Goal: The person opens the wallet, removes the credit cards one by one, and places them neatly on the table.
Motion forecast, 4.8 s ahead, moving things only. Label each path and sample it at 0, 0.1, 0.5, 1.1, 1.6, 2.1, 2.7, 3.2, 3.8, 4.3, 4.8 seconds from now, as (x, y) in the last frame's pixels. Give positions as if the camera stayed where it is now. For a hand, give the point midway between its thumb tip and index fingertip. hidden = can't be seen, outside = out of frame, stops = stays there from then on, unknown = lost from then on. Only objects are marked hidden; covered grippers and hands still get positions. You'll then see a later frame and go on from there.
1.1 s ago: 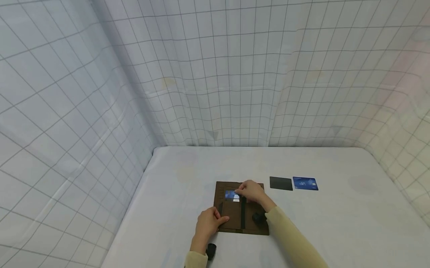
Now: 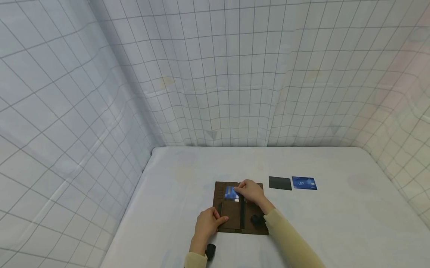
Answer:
blue card with pale stripe: (232, 192) (232, 192) (232, 192) (233, 190) (234, 189) (234, 189) (236, 188) (235, 189) (236, 188) (239, 185) (260, 176)
right hand: (230, 189) (230, 189) (230, 188) (232, 184) (234, 182) (232, 185) (233, 181) (235, 185) (238, 188) (242, 185) (262, 178)

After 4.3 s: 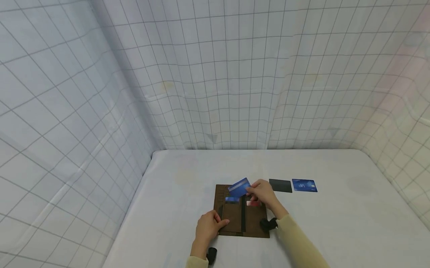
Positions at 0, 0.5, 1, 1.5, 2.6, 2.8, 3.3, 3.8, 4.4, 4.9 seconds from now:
blue card with pale stripe: (240, 188) (260, 178) (288, 173) (315, 176) (332, 187) stops
right hand: (242, 188) (263, 180) (292, 175) (318, 179) (336, 191) (337, 192) (335, 195) (335, 195) (336, 197) (307, 187)

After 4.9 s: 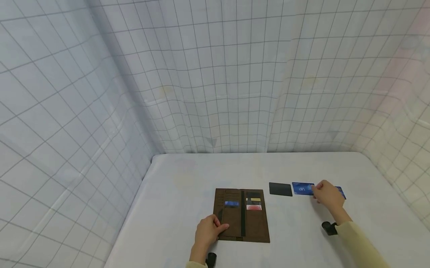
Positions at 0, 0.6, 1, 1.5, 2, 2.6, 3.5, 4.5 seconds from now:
right hand: (307, 190) (247, 199) (233, 204) (232, 203) (230, 203) (231, 202) (229, 199) (232, 193)

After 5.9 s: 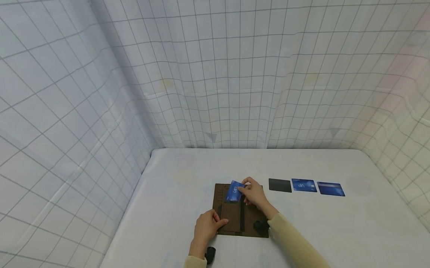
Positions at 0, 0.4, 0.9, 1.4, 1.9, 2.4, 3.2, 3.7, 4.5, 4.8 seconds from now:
blue VIP card: (234, 191) (235, 191) (236, 191) (239, 191) (240, 191) (244, 190) (265, 185) (278, 192) (281, 198) (281, 198)
right hand: (233, 186) (234, 185) (238, 188) (241, 191) (242, 191) (245, 191) (267, 189) (280, 194) (284, 204) (284, 205)

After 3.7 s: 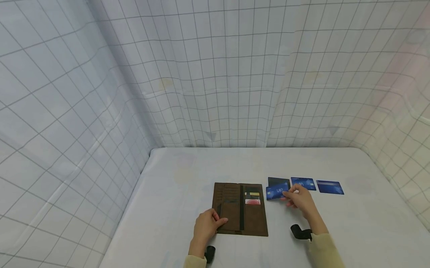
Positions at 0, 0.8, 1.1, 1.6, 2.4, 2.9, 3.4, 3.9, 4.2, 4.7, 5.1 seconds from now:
right hand: (279, 193) (283, 203) (283, 204) (283, 204) (284, 203) (245, 197) (225, 202) stops

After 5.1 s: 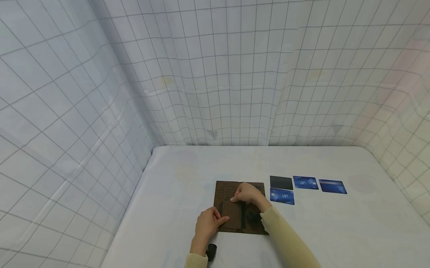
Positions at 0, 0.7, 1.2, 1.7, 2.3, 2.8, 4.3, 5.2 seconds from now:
right hand: (227, 200) (227, 195) (226, 197) (227, 194) (228, 194) (230, 192) (235, 187) (237, 186)

